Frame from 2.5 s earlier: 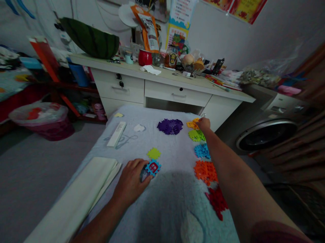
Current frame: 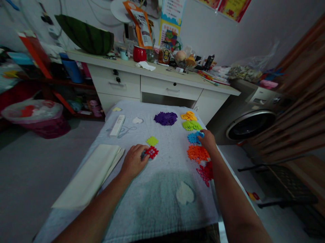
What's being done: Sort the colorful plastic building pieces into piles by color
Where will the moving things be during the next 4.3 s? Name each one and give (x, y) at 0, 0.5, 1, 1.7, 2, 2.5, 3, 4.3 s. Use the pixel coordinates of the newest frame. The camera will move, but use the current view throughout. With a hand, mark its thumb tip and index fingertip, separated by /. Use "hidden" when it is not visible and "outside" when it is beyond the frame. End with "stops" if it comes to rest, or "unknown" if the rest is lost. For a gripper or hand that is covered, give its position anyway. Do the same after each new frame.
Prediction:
red plastic window piece: (152, 153) (152, 153) (152, 152) (155, 149) (161, 145) (189, 137) (201, 154) hidden
right hand: (200, 136)/(199, 132) (158, 153)/(157, 147) (151, 157)/(151, 147) (156, 156)/(155, 142) (162, 150)/(161, 137) (189, 141)/(190, 131) (206, 162)/(200, 148) (157, 153)/(153, 142)

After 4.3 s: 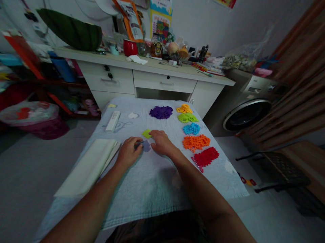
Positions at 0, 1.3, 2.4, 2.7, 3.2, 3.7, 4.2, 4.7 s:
green plastic square piece: (148, 134) (186, 113) hidden hidden hidden hidden hidden hidden
left hand: (141, 146)/(143, 141) (142, 145)/(144, 142) (142, 147)/(143, 143) (142, 146)/(143, 143) (142, 146)/(143, 142) (142, 149)/(144, 146) (155, 176)/(160, 165) (195, 183)/(194, 158)
right hand: (152, 144)/(148, 134) (186, 115)/(187, 110) (156, 149)/(156, 141) (155, 147)/(156, 141) (156, 146)/(156, 141) (203, 134)/(203, 132) (207, 146)/(207, 146) (204, 150)/(204, 148)

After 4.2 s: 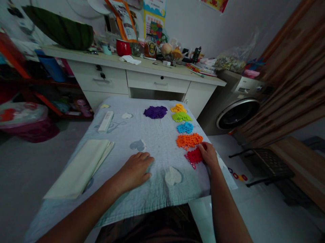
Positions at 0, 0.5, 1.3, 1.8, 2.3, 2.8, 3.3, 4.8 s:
bunch of red building pieces: (195, 157) (193, 158) (179, 150) (153, 133) stops
bunch of orange building pieces: (189, 140) (189, 140) (189, 140) (189, 140) (186, 142) (185, 144) (161, 131) (162, 138)
left hand: (148, 174)/(154, 163) (187, 179)/(187, 155) (177, 159)/(180, 145) (149, 138)/(147, 125) (171, 149)/(173, 138) (184, 152)/(183, 135) (162, 139)/(159, 122) (167, 151)/(169, 140)
right hand: (199, 144)/(200, 144) (196, 148)/(197, 146) (179, 142)/(178, 141) (163, 124)/(162, 122) (194, 131)/(199, 130) (186, 131)/(186, 138) (164, 123)/(163, 128) (180, 127)/(188, 123)

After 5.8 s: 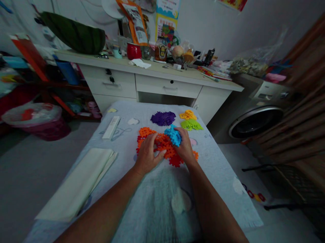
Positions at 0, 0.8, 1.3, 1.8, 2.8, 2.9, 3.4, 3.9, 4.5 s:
bunch of blue building pieces: (174, 136) (155, 145) (160, 143) (160, 143) (160, 143) (160, 143) (160, 143) (160, 143) hidden
bunch of green building pieces: (191, 125) (191, 125) (187, 124) (183, 126) (174, 129) (174, 129) (157, 140) (166, 145) (162, 146)
left hand: (164, 150)/(160, 135) (149, 144)/(152, 138) (161, 152)/(157, 138) (152, 142)/(152, 137) (153, 142)/(153, 137) (153, 142)/(152, 137) (147, 135)/(148, 131) (162, 149)/(159, 134) (148, 136)/(139, 125)
right hand: (173, 140)/(174, 129) (164, 150)/(161, 145) (188, 128)/(190, 124) unknown

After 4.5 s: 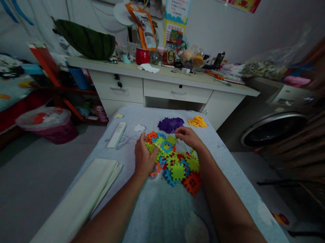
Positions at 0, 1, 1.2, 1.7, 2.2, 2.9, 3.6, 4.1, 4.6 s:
bunch of green building pieces: (173, 160) (169, 159) (177, 170) (177, 170) (177, 170) hidden hidden hidden hidden
bunch of purple building pieces: (171, 124) (168, 131) (170, 136) (170, 141) (158, 159) (164, 156) stops
bunch of yellow building pieces: (197, 122) (197, 122) (197, 122) (197, 122) (197, 122) (197, 122) (197, 122) (196, 122) (190, 129)
left hand: (156, 146)/(147, 133) (165, 152)/(163, 141) (164, 152)/(162, 144) (157, 146)/(157, 142) (150, 140)/(153, 139) (152, 145)/(153, 141) (158, 147)/(160, 145) (160, 150)/(161, 146) (160, 151)/(161, 147)
right hand: (175, 135)/(174, 134) (167, 129)/(171, 125) (171, 135)/(173, 130) (171, 136)/(172, 131) (164, 142)/(158, 136) (172, 148)/(174, 142) (167, 152)/(165, 150) (197, 119)/(206, 111) unknown

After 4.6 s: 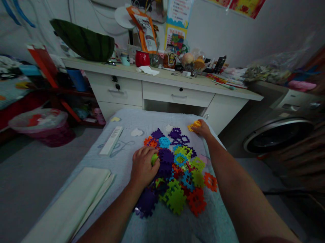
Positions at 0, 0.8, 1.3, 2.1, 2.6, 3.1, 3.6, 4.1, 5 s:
bunch of yellow building pieces: (190, 135) (174, 155) (168, 157) (169, 154) (163, 163) (158, 167) (164, 165) (159, 172) (158, 172)
small bunch of yellow building pieces: hidden (197, 129) (192, 127) (175, 142) hidden hidden hidden hidden hidden
left hand: (157, 159)/(159, 154) (154, 152)/(157, 149) (161, 158)/(159, 152) (154, 152)/(155, 151) (156, 157)/(154, 149) (154, 153)/(154, 147) (160, 164)/(163, 156) (152, 164)/(156, 158) (151, 158)/(151, 151)

